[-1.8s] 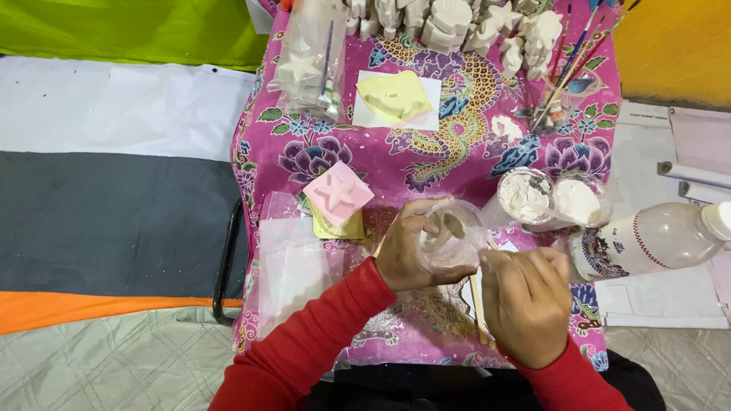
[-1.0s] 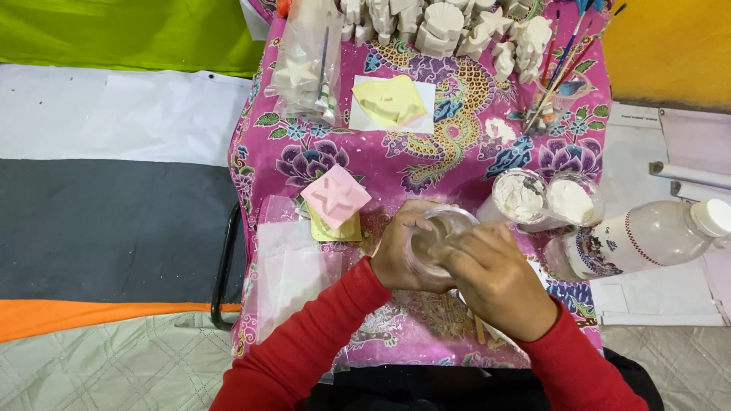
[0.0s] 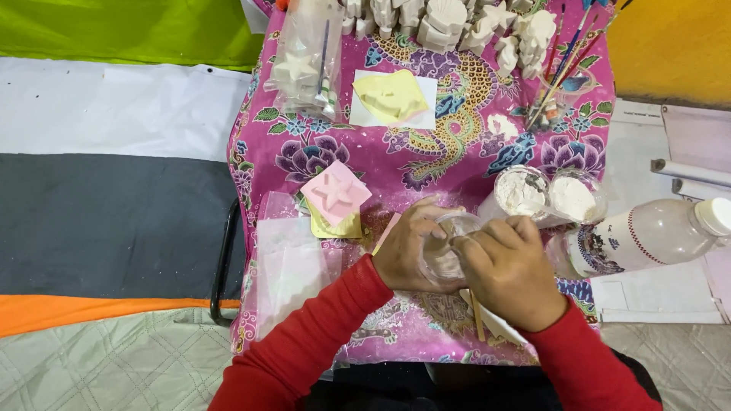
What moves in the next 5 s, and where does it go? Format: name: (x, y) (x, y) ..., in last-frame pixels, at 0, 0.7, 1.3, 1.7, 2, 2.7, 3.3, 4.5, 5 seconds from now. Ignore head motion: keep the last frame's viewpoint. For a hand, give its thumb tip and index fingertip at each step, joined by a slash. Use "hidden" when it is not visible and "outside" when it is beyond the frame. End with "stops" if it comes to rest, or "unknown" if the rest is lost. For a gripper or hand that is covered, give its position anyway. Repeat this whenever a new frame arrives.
clear plastic spoon: (452, 236) (444, 247) (455, 242) (444, 248) (447, 232) (441, 243) (452, 239) (466, 243) (458, 251)
right hand: (460, 236)/(463, 247) (455, 257)/(451, 259) (465, 244)/(460, 248) (457, 262)/(448, 252) (457, 243)/(455, 243) (457, 252)/(454, 253) (462, 247)/(458, 256) (496, 269)/(487, 254) (481, 257)/(466, 258)

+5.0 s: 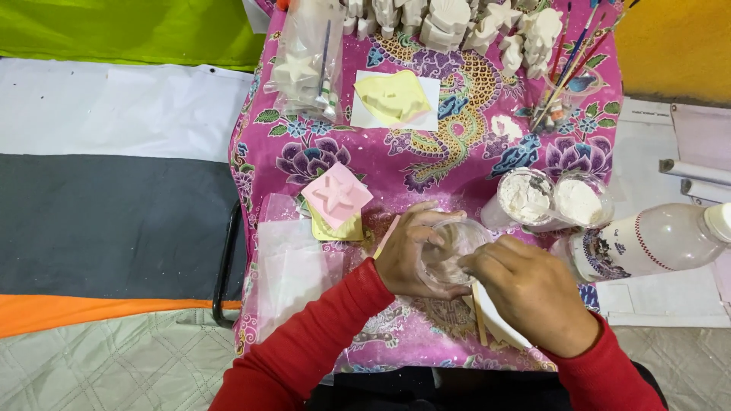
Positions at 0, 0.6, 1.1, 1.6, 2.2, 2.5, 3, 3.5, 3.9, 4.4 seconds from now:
clear plastic mixing cup: (452, 255) (448, 253) (454, 254) (452, 255) (453, 254) (453, 256) (442, 243) (444, 241) (443, 236) (462, 206)
clear plastic spoon: (458, 257) (457, 261) (455, 252) (446, 263) (457, 244) (459, 247) (435, 253) (447, 237) (468, 253) (486, 233)
left hand: (464, 297)/(444, 243) (455, 301)/(445, 232) (468, 293)/(446, 238) (461, 299)/(448, 237) (467, 296)/(448, 242) (476, 283)/(444, 250) (460, 285)/(425, 230) (468, 276)/(433, 236) (450, 279)/(427, 210) (468, 259)/(452, 166)
right hand: (482, 262)/(467, 264) (483, 253)/(470, 254) (464, 260)/(457, 255) (458, 277)/(449, 270) (479, 249)/(470, 255) (472, 253)/(468, 254) (453, 263)/(445, 265) (455, 240)/(464, 252) (475, 252)/(511, 201) (474, 245)/(480, 219)

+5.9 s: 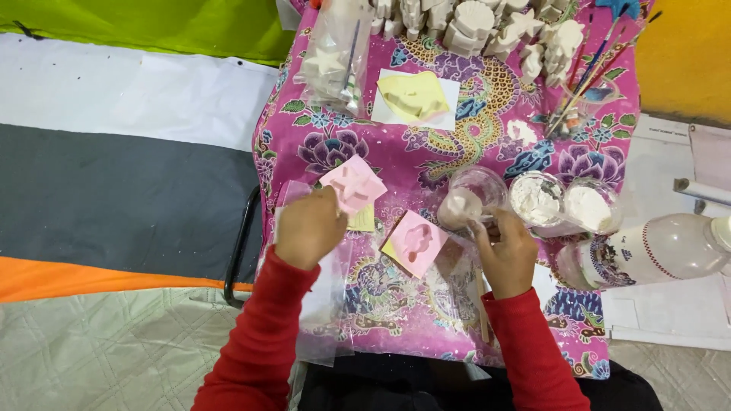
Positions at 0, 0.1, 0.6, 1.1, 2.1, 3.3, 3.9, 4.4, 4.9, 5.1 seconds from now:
yellow shell mold: (358, 217) (358, 217) (353, 215) (350, 214) (334, 201) (301, 192) (372, 208) (450, 269) (422, 261) (413, 256)
pink mold with yellow corner: (413, 243) (413, 243) (413, 243) (413, 243) (410, 241) (362, 180) (369, 179) (369, 179) (368, 185) (368, 185)
left hand: (346, 222)/(329, 214) (336, 218)/(320, 208) (336, 211)/(322, 194) (327, 195)/(320, 179) (314, 178)/(324, 170) (295, 197)/(287, 165) (379, 232)/(385, 231) (439, 279)/(437, 252) (354, 189)/(339, 177) (355, 189)/(346, 171)
right hand: (473, 220)/(488, 213) (474, 221)/(486, 212) (478, 217)/(490, 216) (476, 215)/(485, 211) (404, 273)/(412, 250) (372, 210)/(366, 200) (423, 205)/(410, 196) (456, 261)/(457, 239) (428, 250)/(430, 239) (421, 248)/(424, 236)

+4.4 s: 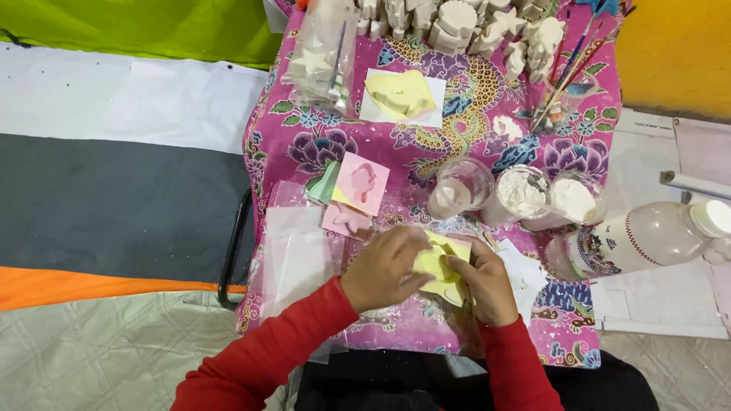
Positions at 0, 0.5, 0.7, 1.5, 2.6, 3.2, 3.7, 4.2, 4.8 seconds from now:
clear plastic mixing cup: (460, 188) (460, 188) (460, 188) (460, 188) (460, 188) (460, 188) (460, 188) (459, 194) (413, 236)
clear plastic spoon: (465, 209) (465, 209) (465, 209) (465, 209) (465, 209) (465, 209) (460, 210) (457, 217) (417, 256)
yellow shell mold: (442, 266) (416, 260) (408, 255) (349, 184) stops
pink mold with yellow corner: (360, 184) (359, 185) (359, 185) (298, 143) (413, 236) (409, 230) (417, 225) stops
left hand: (432, 276)/(429, 250) (346, 190)/(331, 178) (347, 189)/(338, 172) (287, 159)/(285, 146) (398, 257)/(392, 229) (394, 268)/(391, 242) (428, 228)/(423, 175) (446, 225)/(433, 155) (422, 250)/(387, 203)
right hand: (449, 259)/(450, 237) (421, 248)/(423, 237) (413, 247)/(416, 235) (356, 199)/(349, 186) (440, 240)/(438, 225) (433, 243)/(436, 236) (461, 213)/(476, 200) (462, 224)/(467, 224) (410, 285)/(433, 252)

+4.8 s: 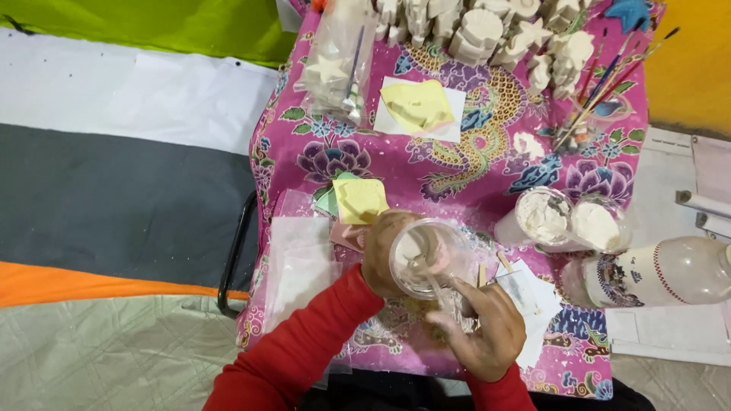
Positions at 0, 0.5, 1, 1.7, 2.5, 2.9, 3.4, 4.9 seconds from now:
clear plastic mixing cup: (428, 258) (427, 253) (428, 252) (424, 255) (425, 254) (428, 253) (428, 252) (357, 227)
clear plastic spoon: (435, 285) (427, 272) (439, 266) (422, 262) (418, 268) (432, 270) (443, 259) (465, 259)
left hand: (439, 276)/(404, 225) (429, 252)/(412, 230) (429, 252)/(414, 231) (434, 254)/(412, 230) (426, 255)/(410, 229) (427, 242)/(420, 234) (436, 263)/(429, 233) (382, 243)/(327, 203)
right hand: (427, 316)/(452, 282) (432, 280)/(426, 265) (461, 271)/(452, 259) (441, 254)/(429, 258) (422, 277)/(413, 266) (442, 272)/(432, 267) (463, 263)/(453, 256) (523, 275)/(515, 274)

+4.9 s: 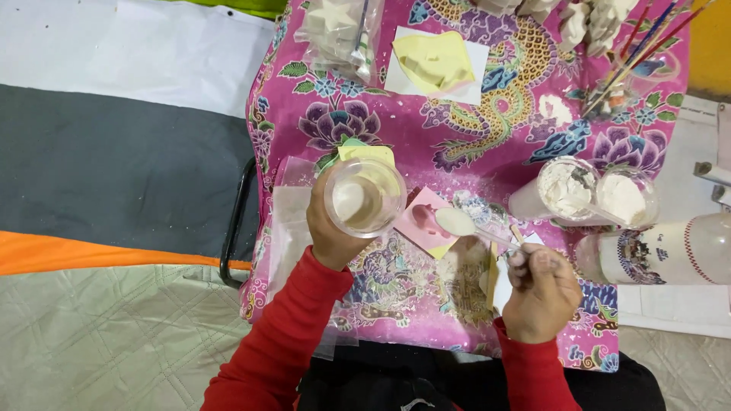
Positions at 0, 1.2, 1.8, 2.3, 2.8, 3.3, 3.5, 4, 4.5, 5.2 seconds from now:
clear plastic mixing cup: (363, 198) (403, 227) (414, 229) (395, 209) (359, 192) (362, 196) (367, 199) (392, 216) (414, 236) (392, 210)
clear plastic spoon: (480, 233) (429, 240) (435, 240) (447, 227) (476, 231) (457, 238) (463, 232) (460, 245) (434, 241) (460, 228)
left hand: (391, 215)/(332, 172) (417, 235)/(390, 199) (428, 242)/(405, 202) (415, 228)/(371, 187) (392, 210)/(325, 168) (392, 211)/(327, 171) (396, 211)/(335, 173) (417, 228)/(375, 193) (419, 227)/(417, 213) (417, 230)/(366, 182)
right hand: (542, 251)/(533, 250) (466, 272)/(455, 264) (464, 244)/(454, 240) (507, 244)/(496, 239) (533, 252)/(525, 249) (487, 267)/(480, 263) (506, 253)/(494, 249) (524, 277)/(512, 269) (453, 243)/(444, 240) (523, 245)/(515, 241)

